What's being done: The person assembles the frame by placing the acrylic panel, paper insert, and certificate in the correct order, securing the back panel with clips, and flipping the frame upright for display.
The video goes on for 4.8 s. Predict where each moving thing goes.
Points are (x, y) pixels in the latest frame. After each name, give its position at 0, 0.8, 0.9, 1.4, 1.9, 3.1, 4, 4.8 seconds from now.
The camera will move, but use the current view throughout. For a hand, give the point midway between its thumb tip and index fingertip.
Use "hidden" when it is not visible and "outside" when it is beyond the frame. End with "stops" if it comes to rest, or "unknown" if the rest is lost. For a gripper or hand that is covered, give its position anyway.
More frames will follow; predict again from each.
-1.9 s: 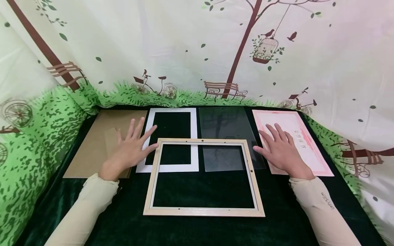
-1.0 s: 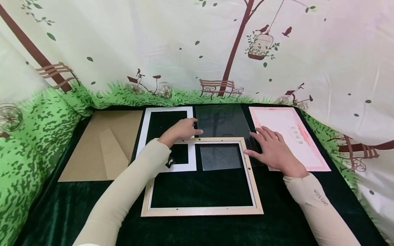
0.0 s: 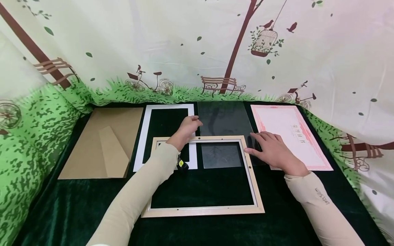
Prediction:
clear acrylic panel: (227, 133) (228, 133) (228, 133) (228, 133) (232, 132) (238, 131) (251, 132) (279, 130)
left hand: (202, 119) (203, 120) (204, 121) (204, 126) (204, 124) (195, 140) (192, 136) (192, 135)
right hand: (252, 142) (257, 128) (256, 129) (256, 129) (261, 126) (265, 123) (282, 120) (314, 116)

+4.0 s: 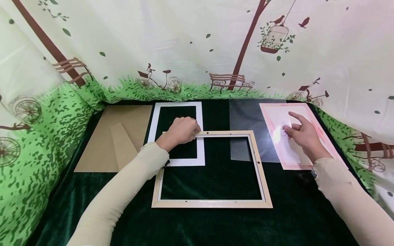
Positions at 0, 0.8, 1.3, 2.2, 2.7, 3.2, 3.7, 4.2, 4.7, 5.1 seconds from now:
clear acrylic panel: (260, 130) (289, 128) (294, 128) (264, 128) (242, 130) (233, 131) (226, 136) (219, 138) (218, 140) (215, 140)
left hand: (200, 134) (200, 132) (200, 133) (189, 136) (190, 137) (189, 131) (182, 118) stops
right hand: (292, 119) (326, 115) (335, 112) (298, 111) (275, 112) (263, 117) (256, 119) (252, 121) (249, 123) (247, 125)

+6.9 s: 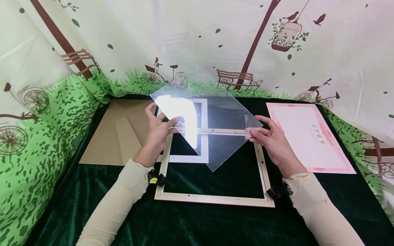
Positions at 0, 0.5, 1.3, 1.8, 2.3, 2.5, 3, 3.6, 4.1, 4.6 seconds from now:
clear acrylic panel: (208, 122) (215, 123) (220, 123) (220, 136) (219, 147) (218, 152) (218, 160) (219, 162) (216, 163) (213, 163)
left hand: (169, 110) (163, 107) (175, 116) (175, 131) (173, 142) (174, 141) (173, 146) (174, 151) (168, 145) (168, 146)
right hand: (257, 122) (265, 120) (278, 115) (274, 118) (267, 128) (266, 133) (263, 140) (263, 141) (260, 142) (258, 142)

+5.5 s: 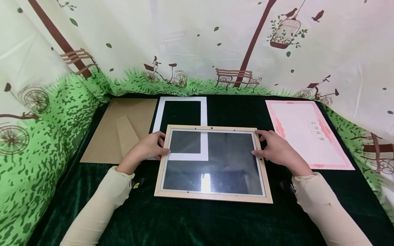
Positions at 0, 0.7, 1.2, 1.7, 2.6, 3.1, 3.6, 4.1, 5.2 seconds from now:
light wooden picture frame: (213, 162) (217, 159) (221, 157) (220, 157) (220, 152) (220, 150) (221, 151) (220, 151) (215, 147)
clear acrylic panel: (213, 161) (217, 158) (221, 157) (220, 157) (220, 151) (220, 150) (221, 150) (220, 150) (215, 147)
white paper mat border: (180, 127) (180, 127) (180, 128) (180, 126) (175, 123) (162, 121) (147, 118) (145, 119) (172, 130)
left hand: (169, 145) (174, 141) (153, 127) (151, 124) (149, 122) (136, 117) (120, 111) (113, 112) (142, 120)
right hand: (258, 143) (263, 138) (266, 137) (266, 137) (266, 135) (267, 135) (267, 135) (266, 134) (265, 127)

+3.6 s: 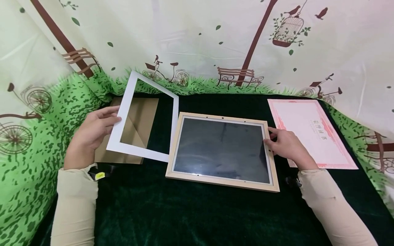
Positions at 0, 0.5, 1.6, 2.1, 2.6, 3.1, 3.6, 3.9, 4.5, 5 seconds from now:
white paper mat border: (148, 118) (147, 119) (174, 129) (190, 141) (208, 152) (212, 148) (217, 135) (220, 128) (223, 121) (217, 121)
left hand: (122, 111) (115, 112) (144, 119) (162, 128) (176, 136) (176, 133) (171, 128) (170, 126) (178, 131) (173, 127)
right hand: (270, 134) (268, 133) (267, 126) (262, 126) (259, 126) (262, 125) (270, 120) (273, 118) (275, 118) (267, 121)

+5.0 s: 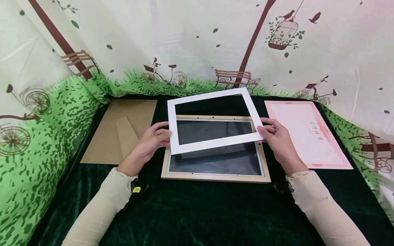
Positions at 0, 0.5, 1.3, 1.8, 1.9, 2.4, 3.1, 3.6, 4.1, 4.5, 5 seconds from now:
white paper mat border: (214, 122) (211, 128) (215, 142) (216, 142) (215, 142) (215, 143) stops
left hand: (171, 128) (168, 127) (171, 139) (172, 139) (172, 138) (166, 134) (170, 141) (173, 145) (173, 146) (172, 145) (172, 139)
right hand: (263, 122) (261, 127) (262, 133) (262, 134) (262, 134) (261, 134) (260, 134) (258, 137) (258, 139) (260, 136) (262, 136)

